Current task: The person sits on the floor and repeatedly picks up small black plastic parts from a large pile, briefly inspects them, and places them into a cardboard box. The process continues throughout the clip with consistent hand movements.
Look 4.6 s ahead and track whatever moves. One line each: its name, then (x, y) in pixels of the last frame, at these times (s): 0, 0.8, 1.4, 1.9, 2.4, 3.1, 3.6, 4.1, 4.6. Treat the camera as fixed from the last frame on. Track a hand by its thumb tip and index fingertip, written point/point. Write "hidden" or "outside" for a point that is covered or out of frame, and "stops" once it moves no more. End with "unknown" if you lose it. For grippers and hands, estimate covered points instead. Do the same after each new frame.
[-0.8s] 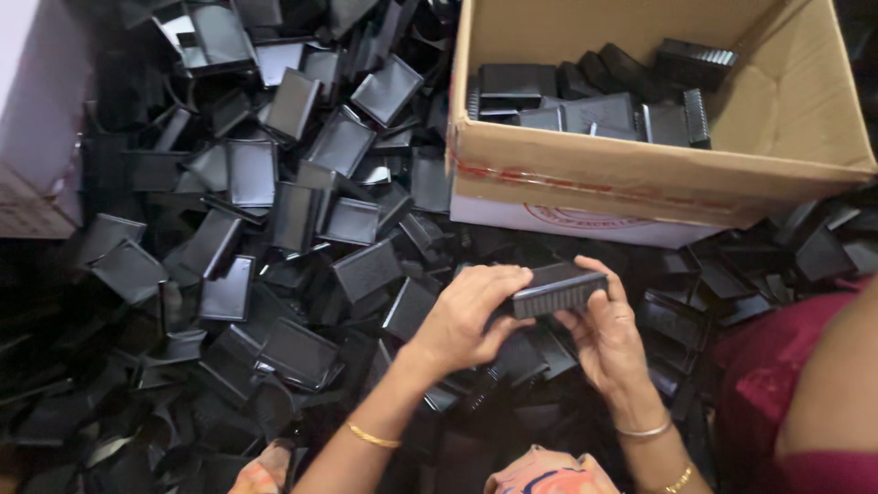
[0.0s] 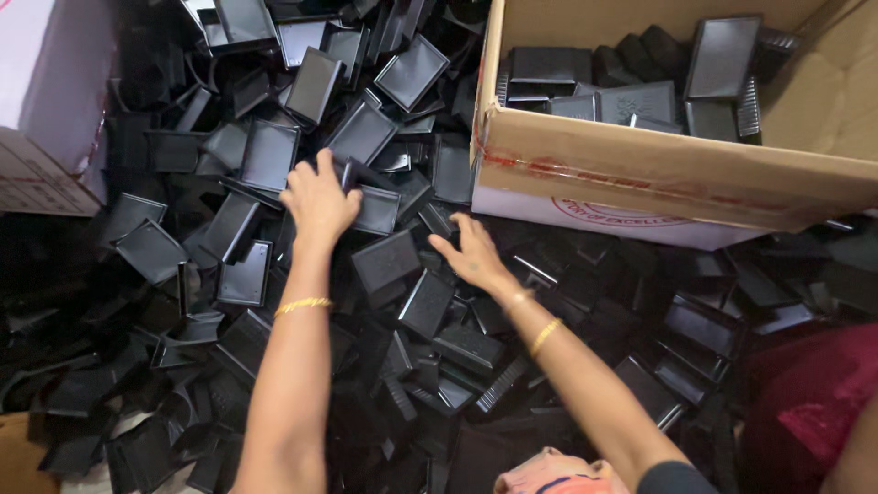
black plastic case with ribbed side: (340, 176) (524, 288) (550, 270) (785, 55) (749, 104) stops
black plastic case with ribbed side: (386, 263) (386, 263) (386, 263) (386, 263) (399, 256) (545, 279) (599, 184) (622, 45) (622, 45)
left hand: (373, 189)/(330, 136) (525, 329)/(525, 273) (518, 306)/(526, 257) (403, 215)/(386, 195) (405, 273)/(409, 230) (538, 329)/(538, 263) (513, 285)/(492, 227) (538, 265)/(520, 212) (468, 401)/(517, 374)
right hand: (411, 227)/(442, 190) (509, 335)/(552, 248) (551, 310)/(576, 232) (564, 212)/(581, 193) (518, 290)/(532, 245) (587, 271)/(602, 219) (650, 192)/(694, 149) (660, 152)/(796, 91) (583, 384)/(607, 330)

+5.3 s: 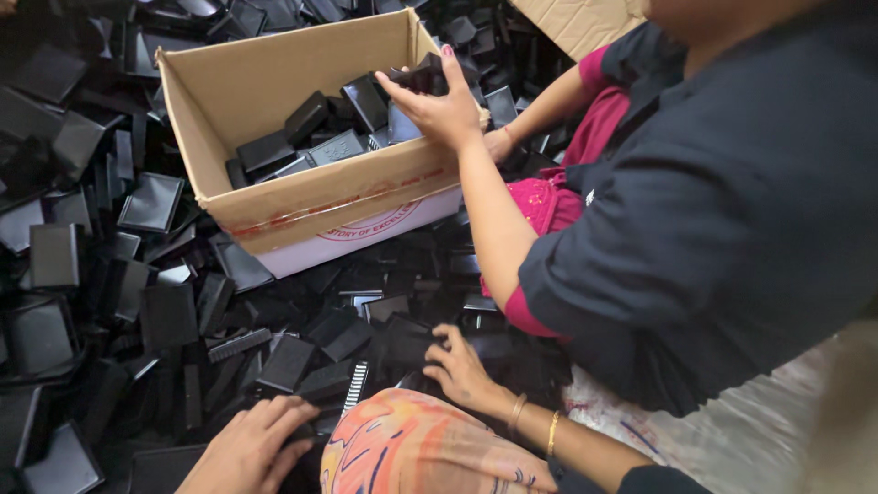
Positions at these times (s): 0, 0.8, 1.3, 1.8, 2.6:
black ribbed plastic tray: hidden (227, 375) (198, 395) (211, 396) (210, 360)
glossy black plastic lid: (467, 263) (467, 263) (467, 263) (461, 297) hidden
left hand: (306, 448)/(315, 405) (236, 396)/(199, 331) (168, 394)/(151, 343) (182, 391)/(157, 357) (241, 386)/(187, 348)
right hand: (424, 373)/(427, 360) (334, 200)/(356, 144) (453, 327)/(461, 288) (463, 312)/(475, 297) (428, 339)/(420, 287)

